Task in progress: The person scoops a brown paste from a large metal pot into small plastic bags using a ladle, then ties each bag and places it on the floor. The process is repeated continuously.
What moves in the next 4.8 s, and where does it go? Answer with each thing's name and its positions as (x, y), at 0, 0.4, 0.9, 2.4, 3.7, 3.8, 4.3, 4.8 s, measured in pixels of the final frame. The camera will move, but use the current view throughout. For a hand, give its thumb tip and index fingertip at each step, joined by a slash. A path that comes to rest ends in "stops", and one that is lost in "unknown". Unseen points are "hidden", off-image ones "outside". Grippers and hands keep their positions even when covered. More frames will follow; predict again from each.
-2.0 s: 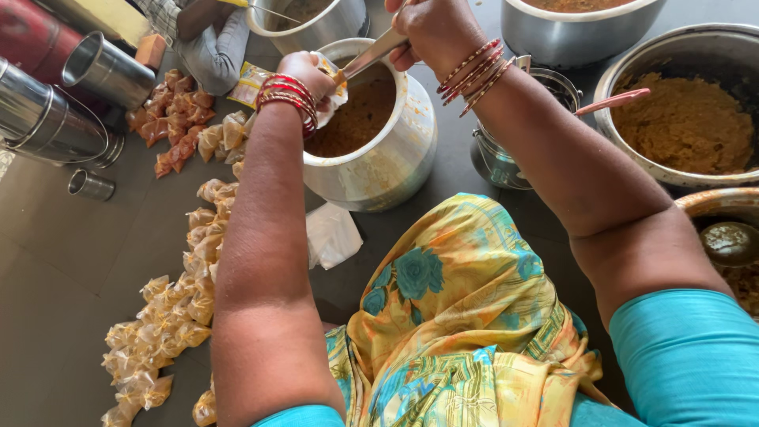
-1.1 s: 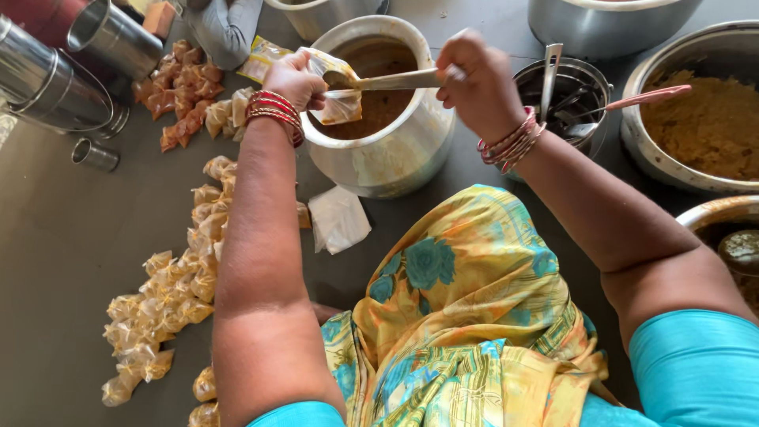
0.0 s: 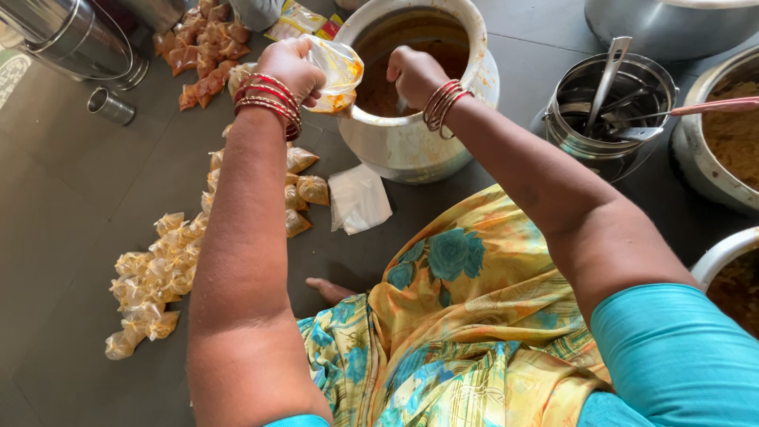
long-handled steel ladle: (401, 104) (417, 52) outside hidden hidden hidden hidden hidden
small clear plastic bag of brown paste: (334, 76) (333, 69) (358, 59) (339, 98) (373, 230) stops
left hand: (318, 80)/(311, 40) (320, 68)/(317, 33) (344, 48)/(340, 27) (330, 107)/(326, 64) (356, 233)/(362, 228) (357, 235)/(362, 232) (361, 239)/(364, 235) (364, 252)/(366, 246)
right hand: (410, 81)/(394, 76) (487, 44)/(490, 31) outside (429, 59)/(426, 55) (382, 210)/(388, 208) (383, 209)/(388, 207) (379, 205)/(376, 195) (381, 201)/(376, 192)

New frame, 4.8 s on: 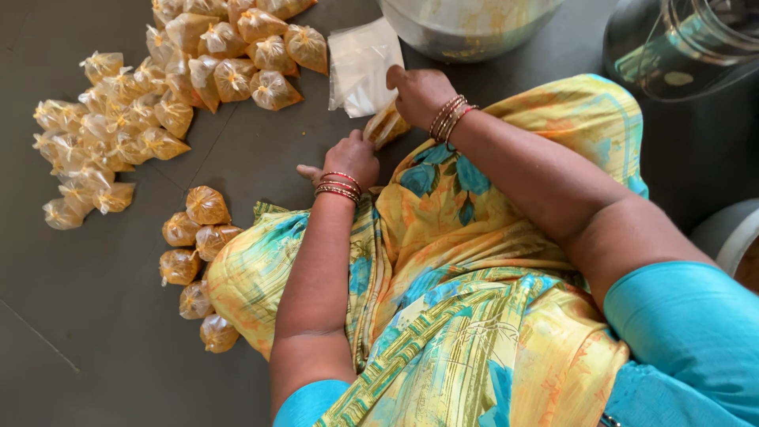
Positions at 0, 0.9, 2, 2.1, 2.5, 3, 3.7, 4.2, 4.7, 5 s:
small clear plastic bag of brown paste: (385, 123) (394, 124) (396, 122) (400, 125) (394, 126) (377, 142) (372, 139) (379, 143) (377, 159) (378, 173)
left hand: (369, 156)/(372, 149) (376, 132)/(364, 134) (374, 125)/(368, 126) (376, 125)/(372, 125) (364, 128)/(366, 123) (350, 134)/(346, 128) (365, 146)/(358, 130) (363, 147)/(357, 146) (352, 145)/(352, 163) (355, 153)/(351, 170)
right hand: (399, 96)/(394, 83) (403, 95)/(392, 77) (434, 76)/(426, 65) (423, 97)/(404, 70) (414, 106)/(422, 101) (397, 135)/(403, 125) (390, 141)/(380, 117) (395, 144)/(406, 136) (387, 155)/(402, 156) (391, 157)/(404, 158)

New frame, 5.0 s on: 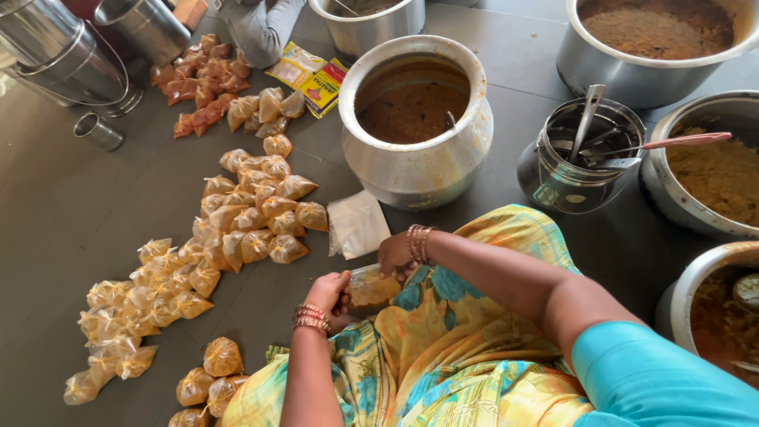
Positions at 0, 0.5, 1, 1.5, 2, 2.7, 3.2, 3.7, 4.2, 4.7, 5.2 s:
small clear plastic bag of brown paste: (371, 287) (351, 243) (262, 154) (354, 246) (358, 229) (379, 274) (380, 273) (376, 274) hidden hidden hidden
left hand: (350, 271)/(348, 287) (307, 236)/(313, 239) (277, 208)/(284, 216) (333, 247)/(339, 248) (344, 257)/(349, 260) (366, 270)/(365, 258) (372, 271)/(373, 265) (371, 276)/(370, 267) (381, 274)/(377, 271) (376, 274)/(376, 266) (367, 272)/(365, 272)
right hand: (381, 272)/(392, 271) (360, 217)/(359, 210) (331, 191)/(332, 183) (360, 227)/(362, 225) (390, 233)/(390, 229) (387, 265)/(386, 263) (380, 267)/(376, 258) (383, 267)/(380, 262) (381, 281)/(378, 266) (383, 271)/(383, 265) (382, 267)/(387, 261)

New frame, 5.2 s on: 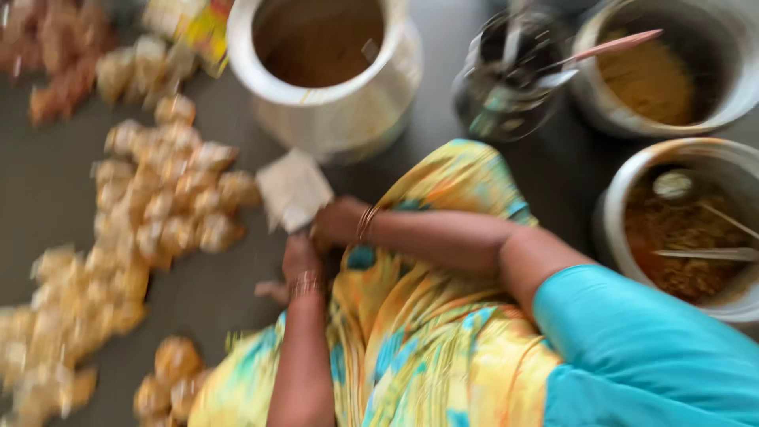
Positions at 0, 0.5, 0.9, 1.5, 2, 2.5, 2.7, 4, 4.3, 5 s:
small clear plastic bag of brown paste: hidden (317, 237) (324, 238) (324, 237) (334, 235) (337, 236) (343, 240) (328, 235) (323, 236) (329, 232)
left hand: (311, 243)/(309, 244) (299, 213)/(307, 221) (309, 221)/(310, 229) (316, 234)/(309, 238) (312, 227)/(308, 222) (320, 231)/(312, 229) (323, 231)/(315, 235) (317, 227)/(308, 231) (311, 226)/(298, 231) (313, 224)/(312, 217)
right hand: (325, 239)/(330, 230) (337, 236)/(331, 231) (323, 222)/(320, 218) (319, 224)/(312, 224) (315, 213)/(310, 212) (317, 219)/(314, 216) (321, 220)/(316, 217) (325, 229)/(312, 219) (322, 225)/(309, 216) (325, 222)/(325, 219)

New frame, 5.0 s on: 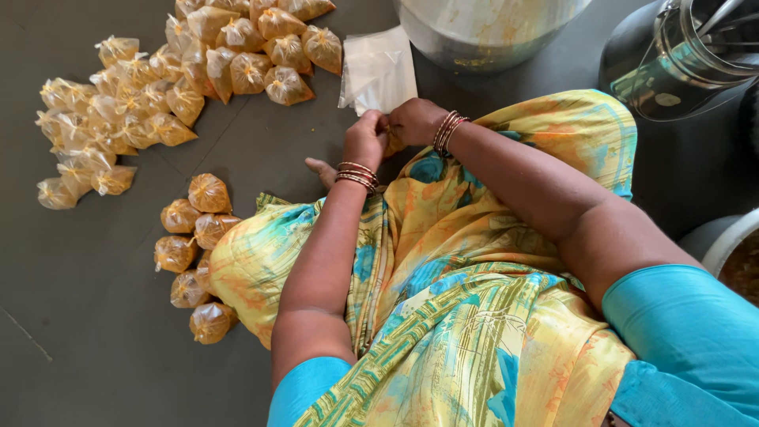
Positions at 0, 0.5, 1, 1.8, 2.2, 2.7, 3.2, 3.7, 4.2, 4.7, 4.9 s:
small clear plastic bag of brown paste: (394, 141) (388, 139) (392, 131) (392, 132) (390, 130) (383, 154) (393, 144) (387, 152) (404, 153) (397, 160) (394, 161)
left hand: (381, 127)/(382, 120) (377, 113)/(380, 122) (375, 129)/(376, 128) (379, 133)/(378, 134) (378, 128)/(379, 132) (378, 124)/(376, 132) (384, 128)/(383, 131) (381, 138)/(379, 131) (387, 147)/(383, 139) (380, 146)/(379, 134) (376, 146)/(378, 140)
right hand: (394, 130)/(393, 127) (394, 142)/(402, 139) (402, 127)/(408, 127) (397, 130)/(405, 133) (397, 128)/(407, 128) (386, 147)/(389, 140) (388, 123)/(388, 118) (388, 138)/(382, 131) (391, 138)/(381, 138) (389, 144)/(385, 146) (391, 143)/(385, 145)

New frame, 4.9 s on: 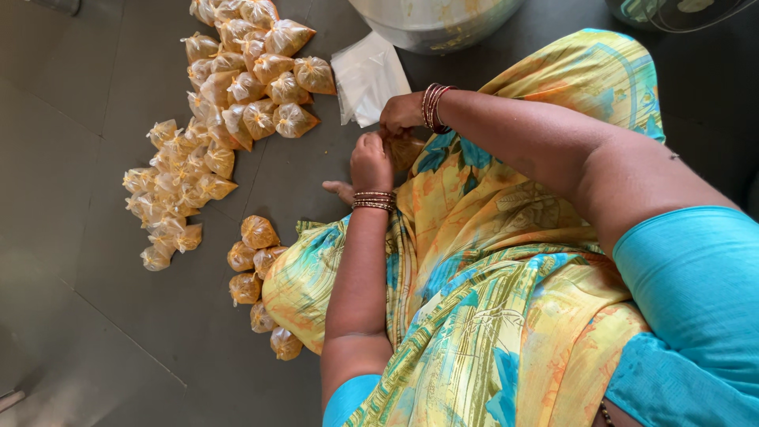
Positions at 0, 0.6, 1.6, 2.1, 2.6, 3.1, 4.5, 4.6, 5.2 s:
small clear plastic bag of brown paste: (403, 151) (390, 147) (391, 136) (401, 137) (404, 126) (408, 114) hidden hidden (425, 91)
left hand: (378, 143)/(379, 137) (375, 140)/(379, 140) (395, 127)/(398, 129) (399, 133)/(399, 131) (401, 131)/(397, 130) (392, 109)/(395, 110) (409, 87)/(412, 88) (409, 83)/(412, 83) (417, 57)/(413, 59)
right hand: (397, 133)/(393, 136) (390, 139)/(389, 133) (391, 144)/(399, 135) (392, 132)/(399, 128) (401, 132)/(407, 125) (407, 115)/(413, 108) (409, 120)/(414, 99) (408, 113)/(415, 96) (404, 87)/(410, 80)

